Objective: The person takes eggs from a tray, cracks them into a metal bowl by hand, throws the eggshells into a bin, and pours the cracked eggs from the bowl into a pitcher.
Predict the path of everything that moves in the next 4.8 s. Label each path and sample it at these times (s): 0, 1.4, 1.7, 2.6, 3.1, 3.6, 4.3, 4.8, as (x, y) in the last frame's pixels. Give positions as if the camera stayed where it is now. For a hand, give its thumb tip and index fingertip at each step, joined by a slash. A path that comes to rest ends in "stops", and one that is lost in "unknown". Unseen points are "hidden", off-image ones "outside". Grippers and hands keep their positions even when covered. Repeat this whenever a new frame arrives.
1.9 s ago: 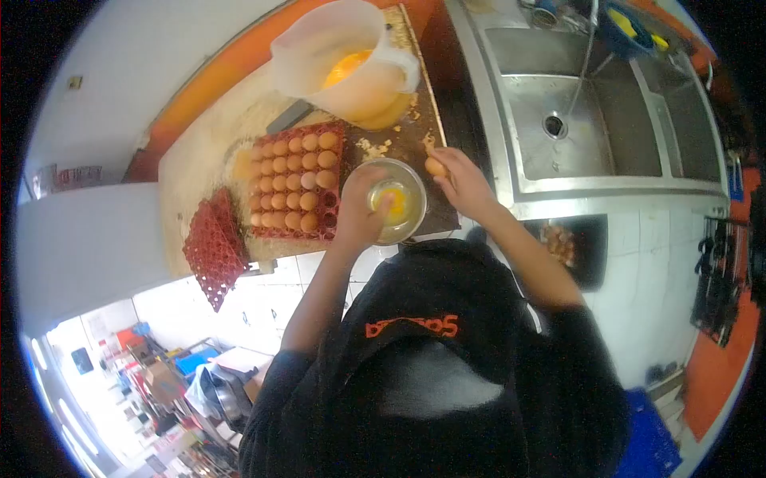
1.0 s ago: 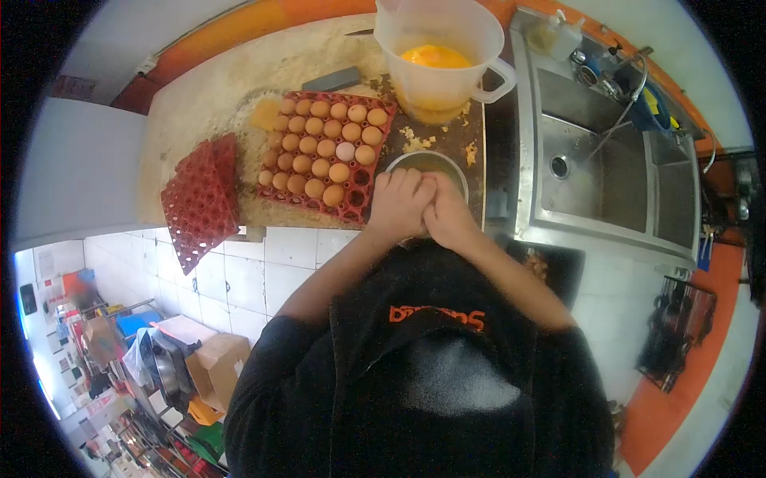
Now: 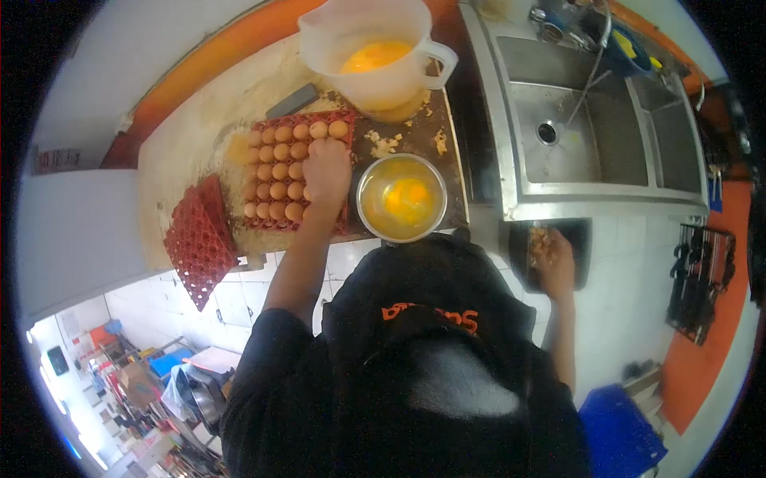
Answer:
brown egg: hidden (320, 153) (534, 212) (605, 264) (554, 229) (488, 188) (459, 144) (408, 206)
left hand: (350, 154)/(334, 145) (330, 164)/(309, 140) (525, 241)/(546, 195) (610, 269)/(607, 259) (560, 236)/(549, 214) (430, 249)/(434, 240) (406, 247)/(414, 234) (403, 224)/(396, 198)
right hand: (537, 252)/(553, 231) (511, 246)/(520, 224) (546, 259)/(559, 244) (582, 308)/(592, 301) (550, 235)/(555, 224) (482, 195)/(488, 175) (452, 152)/(460, 132) (408, 219)/(393, 192)

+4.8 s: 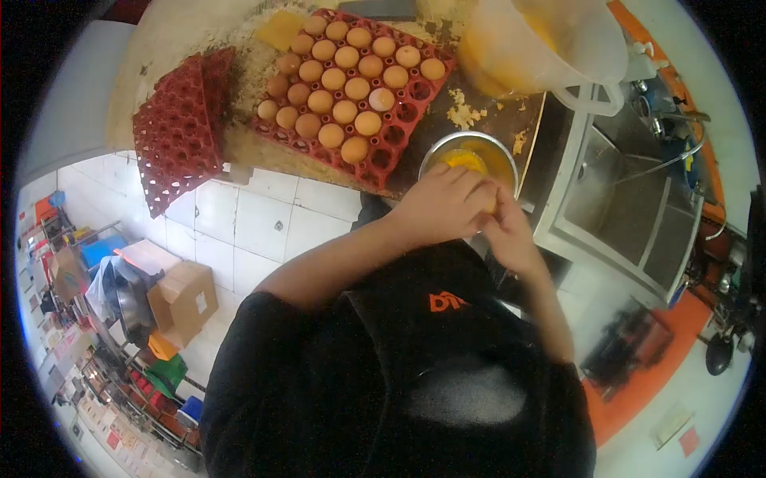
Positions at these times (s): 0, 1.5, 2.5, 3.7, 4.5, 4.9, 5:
brown egg: (367, 123) (367, 123) (458, 179) (500, 199) (494, 197) hidden hidden
brown egg: (354, 149) hidden (437, 213) hidden hidden (489, 204) (529, 231)
left hand: (477, 221)/(488, 194) (409, 136)/(386, 95) (462, 175)/(458, 158) (494, 216)/(514, 195) (477, 211)/(507, 195) (518, 181)/(519, 181) (541, 186)/(554, 205)
right hand: (480, 217)/(476, 179) (539, 264)/(554, 245) (517, 258)/(533, 222) (502, 212)/(504, 183) (488, 226)/(493, 188) (546, 284)/(565, 260) (529, 269)/(550, 231)

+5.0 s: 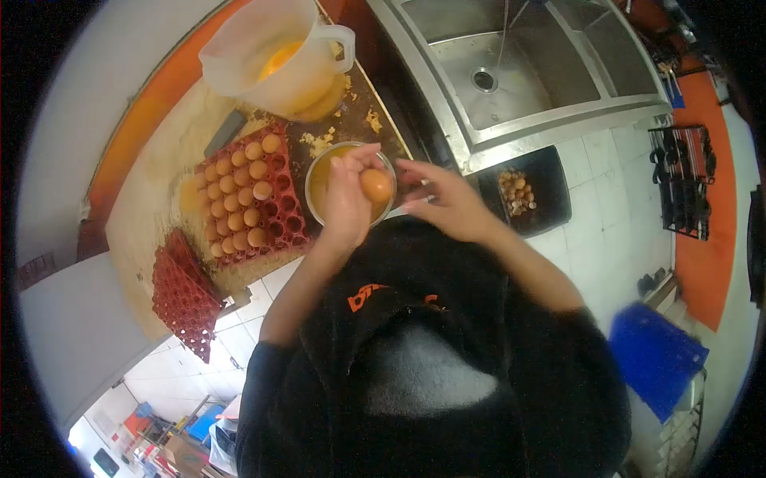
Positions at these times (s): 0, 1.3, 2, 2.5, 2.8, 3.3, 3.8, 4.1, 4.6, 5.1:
metal bowl: (349, 185) (349, 185) (349, 185) (349, 185) (349, 185) (354, 186) (290, 25) (240, 7) outside (355, 180)
brown egg: (376, 184) hidden (339, 199) (415, 178) (521, 173) hidden hidden hidden hidden hidden
brown egg: (259, 170) (259, 170) (259, 170) (259, 170) (259, 170) hidden hidden hidden (246, 183) (291, 185)
pale egg: (262, 190) (262, 190) (262, 190) (262, 190) (262, 190) hidden hidden hidden hidden (288, 213)
left hand: (325, 157)/(377, 147) (361, 201)/(341, 178) (338, 203)/(333, 185) (293, 196)/(275, 181) (254, 187)/(234, 177) (271, 174)/(245, 164) (266, 167)/(252, 173) (261, 167)/(252, 174) (246, 182)/(240, 192) (278, 186)/(291, 178)
right hand: (408, 209)/(400, 165) (343, 207)/(337, 195) (340, 206)/(330, 190) (412, 196)/(400, 163) (518, 186)/(535, 163) (386, 184)/(391, 181) outside outside outside (385, 175)/(386, 171)

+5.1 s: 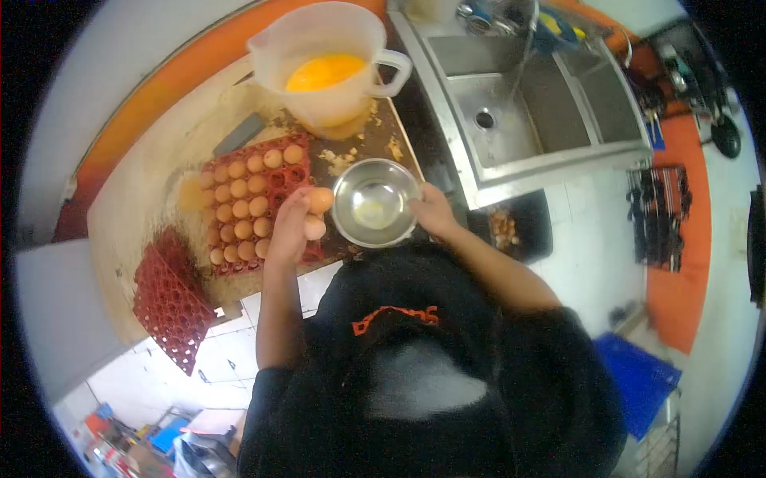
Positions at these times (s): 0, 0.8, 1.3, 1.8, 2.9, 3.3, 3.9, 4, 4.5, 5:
brown egg: (318, 200) (442, 176) (418, 157) (382, 205) (372, 207) hidden hidden hidden hidden hidden
pale egg: (314, 227) (355, 211) (350, 217) hidden hidden (371, 213) (437, 162) (421, 164) (385, 203) (377, 202)
left hand: (306, 199)/(319, 193) (355, 192)/(368, 198) (350, 198)/(354, 195) (378, 221)/(386, 189) (367, 221)/(367, 193) (378, 196)/(379, 191) (351, 189)/(370, 173) (344, 190)/(364, 175) (378, 218)/(383, 191) (365, 217)/(378, 195)
right hand: (404, 202)/(404, 198) (439, 178)/(434, 165) (419, 170)/(415, 152) (374, 214)/(366, 202) (376, 222)/(362, 192) (510, 229)/(533, 198) (441, 173)/(443, 156) (425, 173)/(424, 156) (388, 212)/(377, 185) (390, 211)/(368, 185)

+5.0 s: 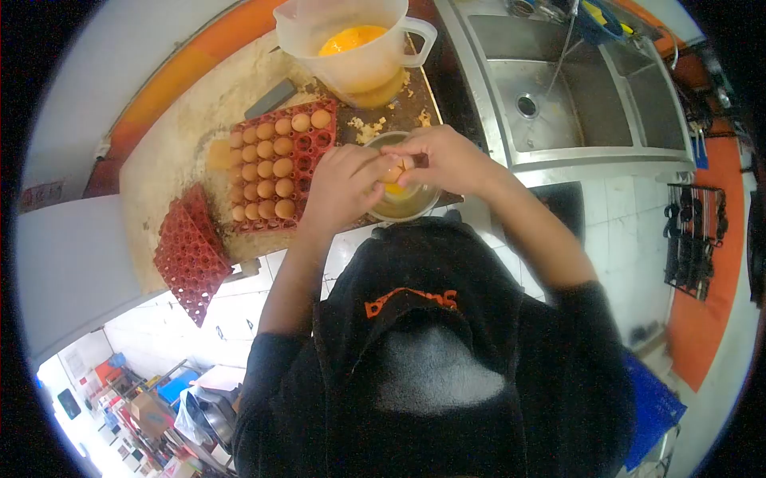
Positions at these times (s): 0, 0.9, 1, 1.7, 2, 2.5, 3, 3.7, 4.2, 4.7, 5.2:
brown egg: (300, 122) hidden hidden (375, 173) (449, 159) (454, 137) (391, 182) (391, 181) (480, 197) hidden hidden
brown egg: (321, 118) (321, 118) (321, 118) (364, 203) (385, 213) (380, 199) (381, 193) (388, 191) (393, 189) (430, 157) (455, 137)
left hand: (379, 183)/(392, 160) (327, 130)/(320, 105) (325, 130)/(319, 109) (372, 175)/(376, 168) (393, 182)/(401, 175) (391, 173)/(392, 166) (393, 193)/(397, 165) (387, 190)/(398, 168) (407, 192)/(404, 159) (449, 253)/(449, 185) (409, 213)/(388, 153)
right hand: (405, 179)/(385, 150) (559, 220)/(572, 204) (545, 208)/(554, 193) (395, 196)/(393, 160) (442, 169)/(445, 148) (451, 148)/(455, 129) (390, 198)/(383, 167) (397, 193)/(395, 169) (471, 214)/(471, 186) (425, 205)/(421, 176) (453, 142)/(458, 123)

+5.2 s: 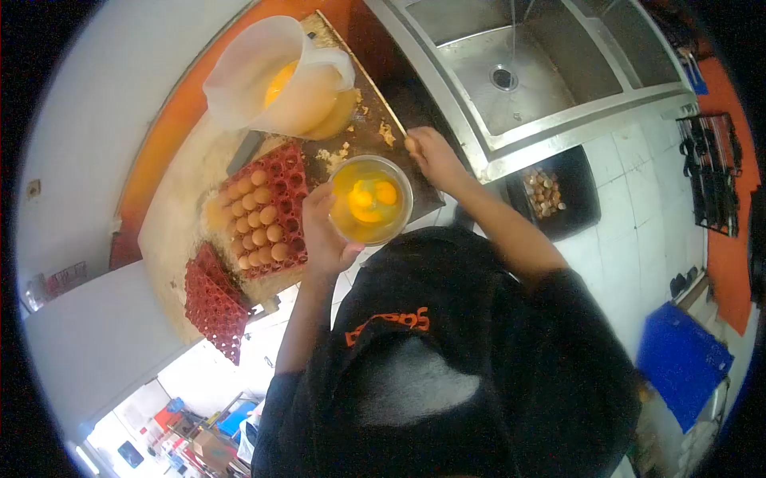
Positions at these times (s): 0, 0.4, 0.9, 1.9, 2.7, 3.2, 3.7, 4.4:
metal bowl: (370, 200) (370, 200) (370, 200) (370, 200) (334, 149) (220, 63) (215, 66) (369, 192)
brown egg: (413, 145) (368, 197) (352, 202) (540, 204) hidden hidden hidden hidden
brown egg: (274, 233) (274, 233) (274, 233) (274, 233) (274, 233) (274, 233) (282, 240) (337, 212)
brown egg: (280, 252) (280, 252) (280, 252) hidden hidden hidden (287, 267) (324, 250)
left hand: (366, 246)/(333, 193) (364, 211)/(350, 179) (348, 220)/(344, 193) (290, 234)/(261, 230) (274, 233)/(262, 234) (274, 234)/(258, 235) (261, 249)/(274, 240) (304, 214)/(326, 202)
right hand: (414, 150)/(413, 128) (368, 203)/(357, 178) (347, 226)/(339, 198) (537, 183)/(558, 160) (385, 141)/(390, 137) (243, 33)/(246, 28) (298, 48)/(300, 53) (391, 193)/(395, 171)

